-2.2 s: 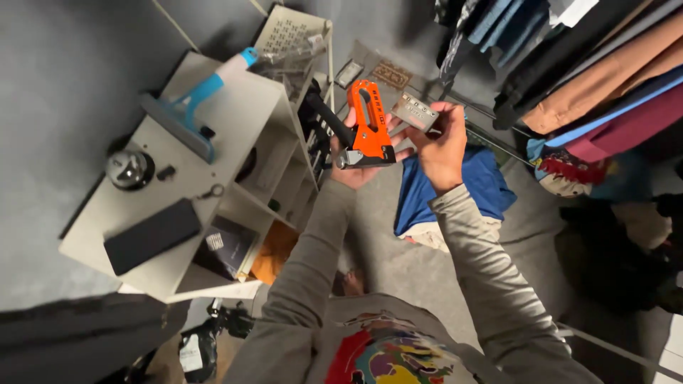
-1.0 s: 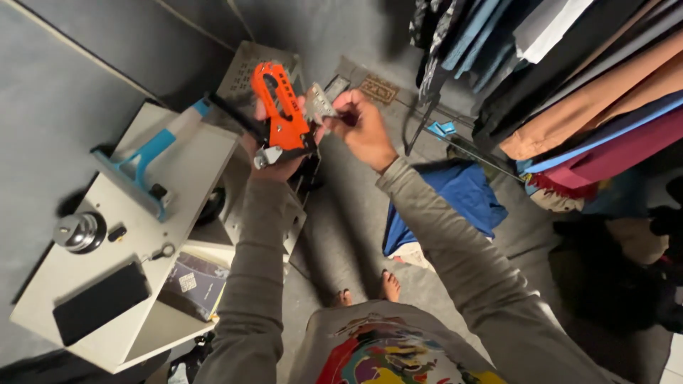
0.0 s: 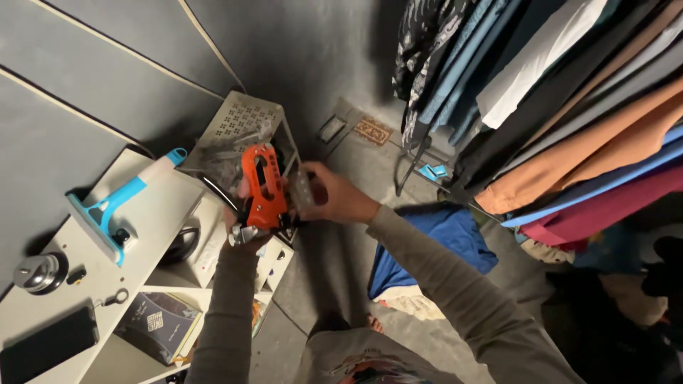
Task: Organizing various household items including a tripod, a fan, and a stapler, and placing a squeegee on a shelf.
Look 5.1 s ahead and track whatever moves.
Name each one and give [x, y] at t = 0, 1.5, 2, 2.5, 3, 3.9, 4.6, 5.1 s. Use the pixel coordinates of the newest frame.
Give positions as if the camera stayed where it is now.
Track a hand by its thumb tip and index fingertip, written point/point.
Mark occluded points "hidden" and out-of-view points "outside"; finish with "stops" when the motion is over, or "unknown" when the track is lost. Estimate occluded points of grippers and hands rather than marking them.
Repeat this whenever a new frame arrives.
orange staple gun: [263, 194] [245, 164] [249, 166] [202, 158] [180, 153] [191, 128] [233, 141] [225, 112]
small gray box of staples: [302, 190] [280, 152] [285, 155] [261, 148] [241, 138] [269, 91] [242, 96] [283, 61]
left hand: [239, 181]/[269, 168] [219, 153]/[246, 136] [227, 154]/[259, 144] [175, 151]/[217, 135] [150, 146]/[194, 131] [160, 141]/[181, 107] [204, 137]/[217, 125] [197, 109]/[227, 96]
right hand: [303, 217]/[300, 167] [283, 173]/[287, 125] [290, 177]/[286, 138] [270, 167]/[264, 128] [250, 152]/[237, 120] [284, 100]/[256, 83] [245, 85]/[230, 87] [291, 27]/[271, 48]

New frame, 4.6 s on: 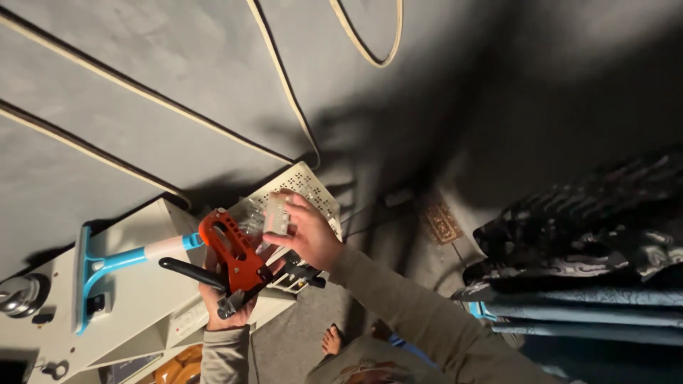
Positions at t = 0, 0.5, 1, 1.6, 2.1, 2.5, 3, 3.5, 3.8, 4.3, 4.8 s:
orange staple gun: [237, 259] [246, 229] [255, 234] [246, 241] [246, 242] [281, 250] [315, 260] [311, 284] [302, 291] [300, 265] [317, 231]
small gray box of staples: [277, 215] [349, 192] [328, 212] [303, 217] [300, 215] [325, 212] [341, 204] [331, 192] [323, 186] [343, 187] hidden
left hand: [205, 249]/[236, 226] [216, 217]/[262, 208] [245, 222]/[269, 225] [235, 233]/[262, 233] [229, 236]/[258, 231] [262, 250]/[287, 236] [295, 263]/[306, 241] [304, 278]/[315, 274] [290, 287]/[307, 275] [290, 263]/[305, 253] [313, 231]/[321, 226]
right hand: [286, 209]/[274, 194] [379, 168]/[347, 169] [337, 199]/[334, 189] [312, 202]/[307, 195] [306, 198]/[299, 191] [322, 199]/[315, 189] [354, 219]/[324, 187] [339, 203]/[316, 179] [335, 198]/[310, 175] [342, 192]/[340, 179] [351, 176]/[348, 170]

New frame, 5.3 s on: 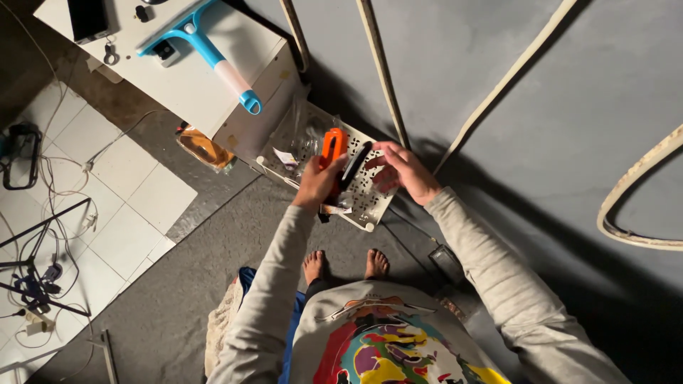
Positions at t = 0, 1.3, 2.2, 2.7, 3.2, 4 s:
orange staple gun: [335, 160] [362, 175] [355, 171] [356, 164] [354, 187] [363, 192]
left hand: [341, 154]/[335, 161] [337, 187]/[338, 167] [348, 190]/[335, 162] [347, 181]/[350, 170] [350, 193]/[345, 178] [340, 185]/[345, 162]
right hand: [383, 150]/[370, 150] [387, 169]/[393, 163] [373, 183]/[383, 172] [348, 162]/[358, 151] [339, 162]/[354, 146] [355, 160]/[358, 136]

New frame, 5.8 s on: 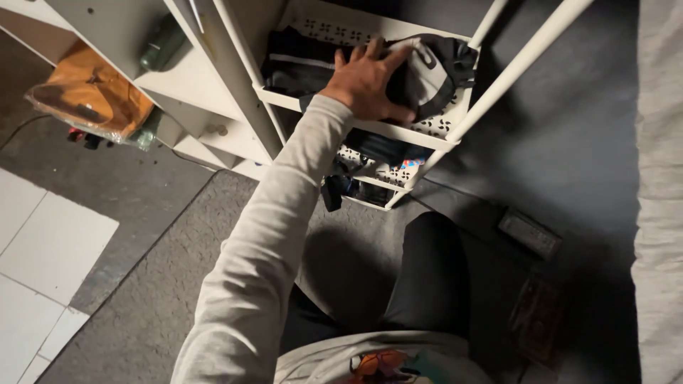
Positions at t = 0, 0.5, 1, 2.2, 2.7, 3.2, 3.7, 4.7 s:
black waist pouch with gray stripe: [304, 66] [304, 66] [304, 66] [298, 38] [255, 84] [159, 145] [212, 153] [265, 185]
black and gray gloves: [427, 73] [371, 49] [319, 109] [284, 238] [284, 238] [284, 238] [284, 238] hidden
left hand: [412, 113]/[414, 28] [363, 20]/[356, 4] [316, 105]/[320, 105] [259, 99]/[231, 60] [251, 104]/[233, 75] [67, 108]/[74, 94] [163, 141]/[176, 134] [247, 182]/[241, 181]

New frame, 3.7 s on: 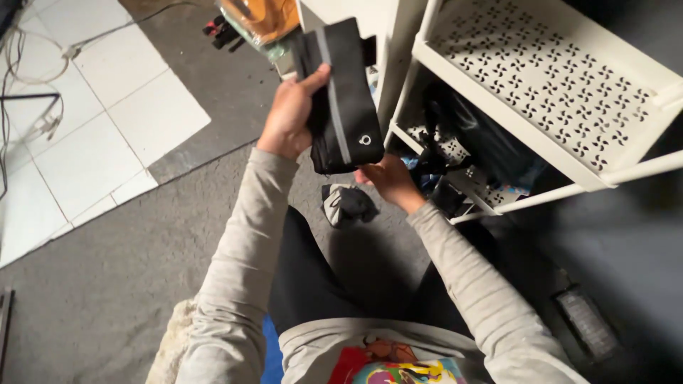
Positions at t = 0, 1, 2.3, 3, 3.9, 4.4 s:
black waist pouch with gray stripe: [339, 98] [362, 152] [322, 149] [360, 131] [479, 24] [503, 29]
black and gray gloves: [349, 205] hidden [363, 202] [410, 146] hidden hidden
left hand: [324, 65]/[335, 64] [356, 142]/[347, 137] [325, 153]/[322, 152] [354, 139]/[362, 129] outside outside
right hand: [361, 166]/[363, 170] [366, 165]/[360, 145] [371, 202]/[365, 194] [412, 117]/[410, 97] [508, 7]/outside [521, 7]/outside

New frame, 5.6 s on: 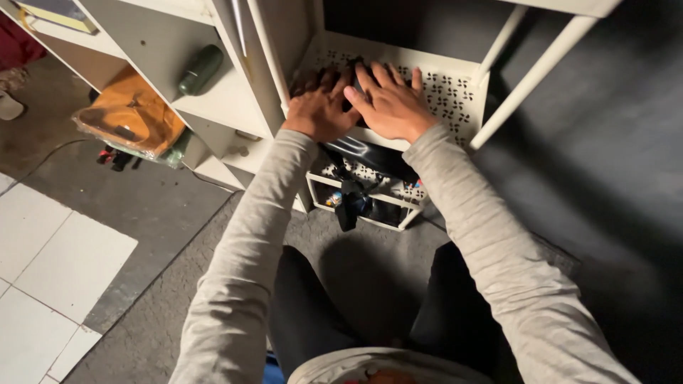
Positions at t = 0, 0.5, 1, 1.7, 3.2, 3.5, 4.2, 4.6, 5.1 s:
orange staple gun: hidden hidden outside outside hidden outside [406, 44] [376, 87] [403, 91]
black waist pouch with gray stripe: [350, 101] [391, 91] [489, 5] stops
left hand: [361, 104]/[346, 66] [375, 71]/[371, 40] outside outside outside outside [336, 36]/[345, 18] [357, 82]/[362, 69] [403, 67]/[400, 50]
right hand: [351, 93]/[361, 65] outside outside outside unknown

